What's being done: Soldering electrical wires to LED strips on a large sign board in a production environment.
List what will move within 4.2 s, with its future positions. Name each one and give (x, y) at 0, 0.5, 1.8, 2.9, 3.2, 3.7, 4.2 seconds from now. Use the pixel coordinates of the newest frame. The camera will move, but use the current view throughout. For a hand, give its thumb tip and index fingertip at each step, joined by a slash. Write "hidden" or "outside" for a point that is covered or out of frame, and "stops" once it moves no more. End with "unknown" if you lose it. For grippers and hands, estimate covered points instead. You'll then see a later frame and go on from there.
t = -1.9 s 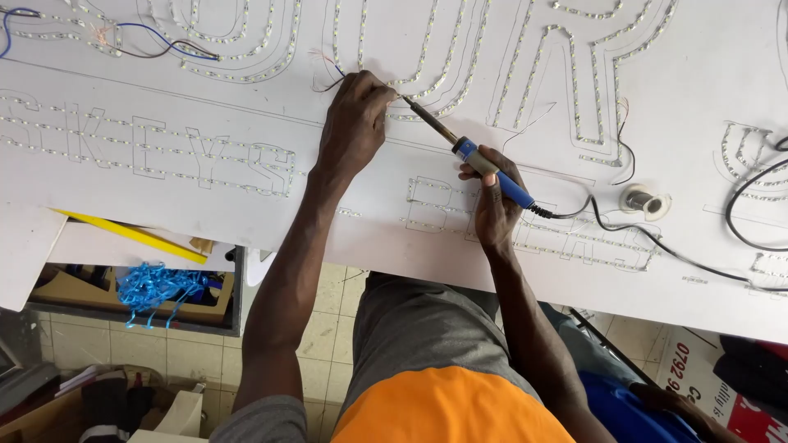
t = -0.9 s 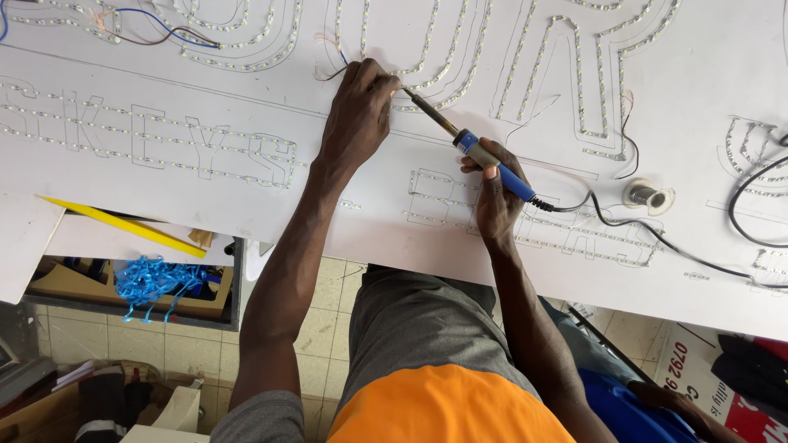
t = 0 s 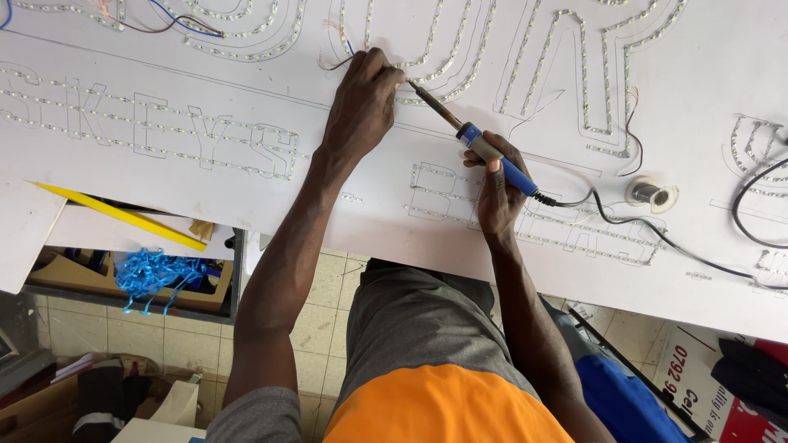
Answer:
blue and grey soldering iron: (472, 135) (471, 136) (481, 137) (482, 136) (482, 135) (483, 134) (511, 131)
short blue wire: (351, 50) (353, 48) (357, 49) (354, 52) (349, 55) (380, 81) (397, 82)
left hand: (377, 90)/(396, 86) (383, 87)/(397, 85) (387, 85)/(391, 95) (383, 90)/(391, 94) (383, 90)/(391, 95) (383, 93)/(382, 76) (373, 91)/(392, 88)
right hand: (495, 162)/(489, 135) (496, 162)/(488, 135) (508, 162)/(498, 138) (510, 162)/(499, 137) (510, 162)/(499, 135) (511, 161)/(499, 135) (547, 154)/(525, 129)

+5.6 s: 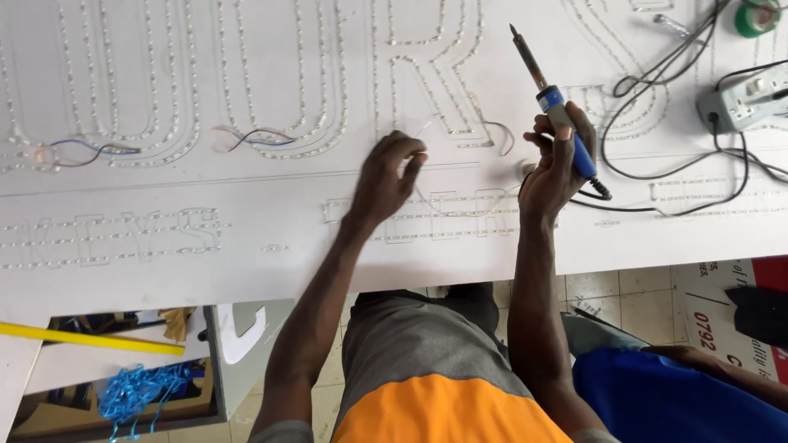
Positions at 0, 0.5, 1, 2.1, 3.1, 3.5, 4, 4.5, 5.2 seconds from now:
blue and grey soldering iron: (550, 101) (596, 118) (563, 105) (509, 144) (582, 109) (598, 93) (533, 101) (532, 97) (513, 102)
short brown wire: (505, 130) (499, 145) (491, 164) (486, 186) (497, 173) (430, 158) hidden hidden (472, 164)
left hand: (424, 156)/(426, 150) (498, 144)/(503, 157) (511, 147)/(522, 148) (493, 188)/(495, 196) (493, 158)/(493, 155) (423, 154)/(419, 150) (446, 132)/(450, 134) (442, 133)/(446, 136) (449, 128)/(454, 133)
right hand: (569, 128)/(571, 108) (621, 139)/(614, 120) (538, 151)/(549, 141) (502, 191)/(512, 186) (561, 147)/(560, 141) (571, 138)/(573, 128) (529, 139)/(524, 134) (536, 138)/(531, 103) (549, 92)/(529, 92)

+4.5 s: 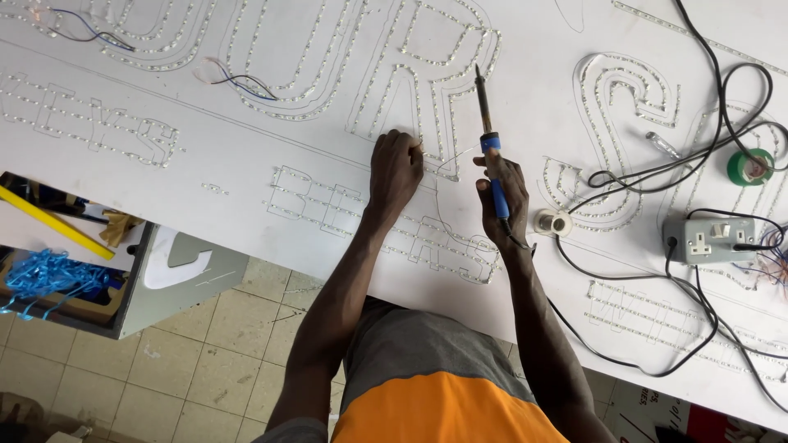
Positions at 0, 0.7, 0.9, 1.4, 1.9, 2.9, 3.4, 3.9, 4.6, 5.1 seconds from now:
right hand: (480, 182)/(488, 148) (525, 152)/(510, 147) (529, 155)/(511, 152) (535, 135)/(509, 135) (527, 132)/(503, 136) (527, 134)/(502, 137) (527, 133)/(502, 137) (527, 134)/(503, 137) stops

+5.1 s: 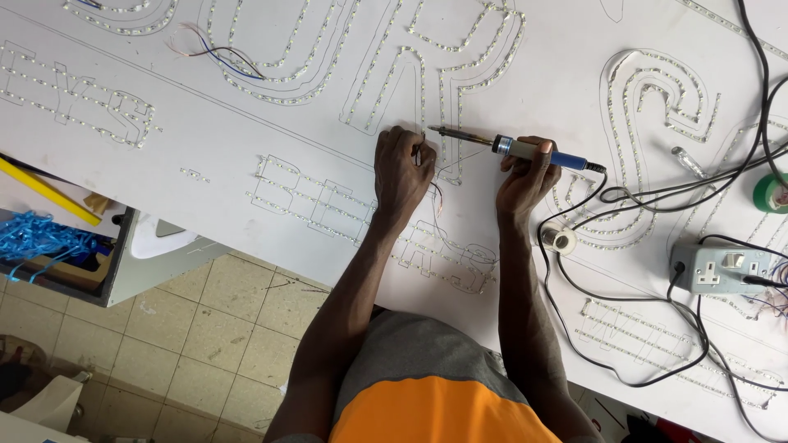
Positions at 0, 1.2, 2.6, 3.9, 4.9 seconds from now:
blue and grey soldering iron: (504, 145) (504, 144) (705, 240) outside outside
spool of solder wire: (558, 237) (558, 237) (578, 268) (567, 271) (567, 271)
left hand: (421, 146)/(423, 148) (420, 147)/(422, 150) (433, 158)/(425, 146) (715, 433)/(721, 425) outside
right hand: (550, 144)/(520, 140) (551, 145)/(521, 141) (714, 266)/(720, 257) outside outside

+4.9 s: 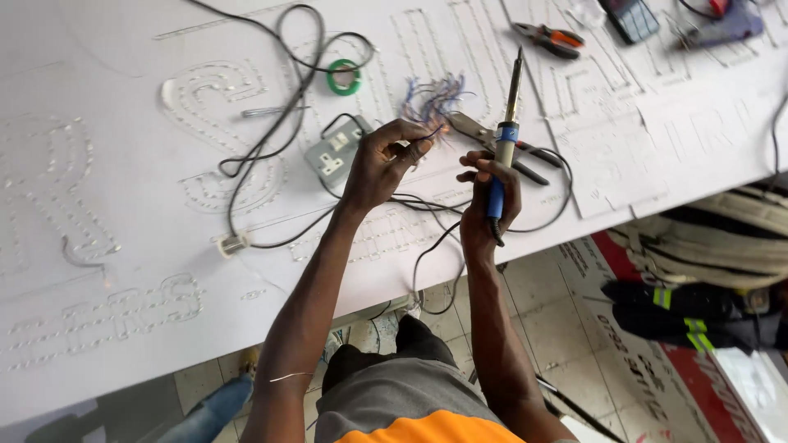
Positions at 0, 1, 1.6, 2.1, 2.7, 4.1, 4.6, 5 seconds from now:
blue and grey soldering iron: (507, 133) (116, 256) (38, 231) (112, 208) (92, 194) (86, 193) (89, 193) (76, 192)
short blue wire: (425, 137) (104, 287) (47, 301) (47, 280) (47, 255) stops
left hand: (434, 143)/(434, 136) (92, 259)/(107, 250) (33, 252)/(35, 250) (54, 251)/(47, 253) (49, 248)/(40, 251) (47, 248)/(43, 250) (46, 248)/(43, 251) (56, 249)/(42, 256)
right hand: (486, 171)/(482, 161) (106, 293)/(104, 298) (43, 275)/(55, 230) (126, 204)/(130, 199) (93, 164)/(103, 181) (81, 163)/(100, 180) (86, 163)/(103, 180) (71, 159)/(91, 181)

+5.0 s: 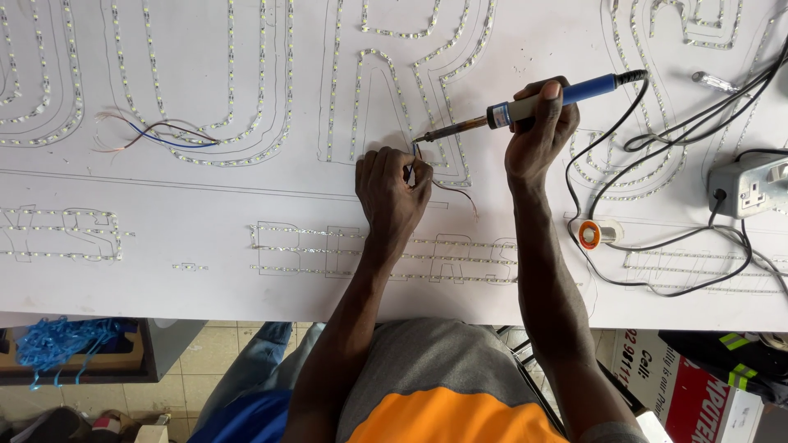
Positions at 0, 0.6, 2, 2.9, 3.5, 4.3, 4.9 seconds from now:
blue and grey soldering iron: (500, 116) (497, 116) (544, 143) (568, 161) (711, 247) outside outside
spool of solder wire: (597, 234) (597, 234) (597, 234) (597, 234) (597, 234) (594, 242) (581, 254)
short blue wire: (412, 170) (411, 171) (411, 168) (412, 200) (396, 184) stops
left hand: (411, 163)/(412, 175) (412, 163)/(411, 174) (411, 165)/(415, 171) (412, 164)/(413, 170) (437, 170)/(435, 167) (602, 258)/(603, 234) (587, 256)/(592, 248)
right hand: (558, 85)/(519, 105) (552, 84)/(517, 105) (612, 128)/(564, 128) (617, 176)/(593, 159) (693, 295)/(701, 257) (783, 392)/(774, 357) outside

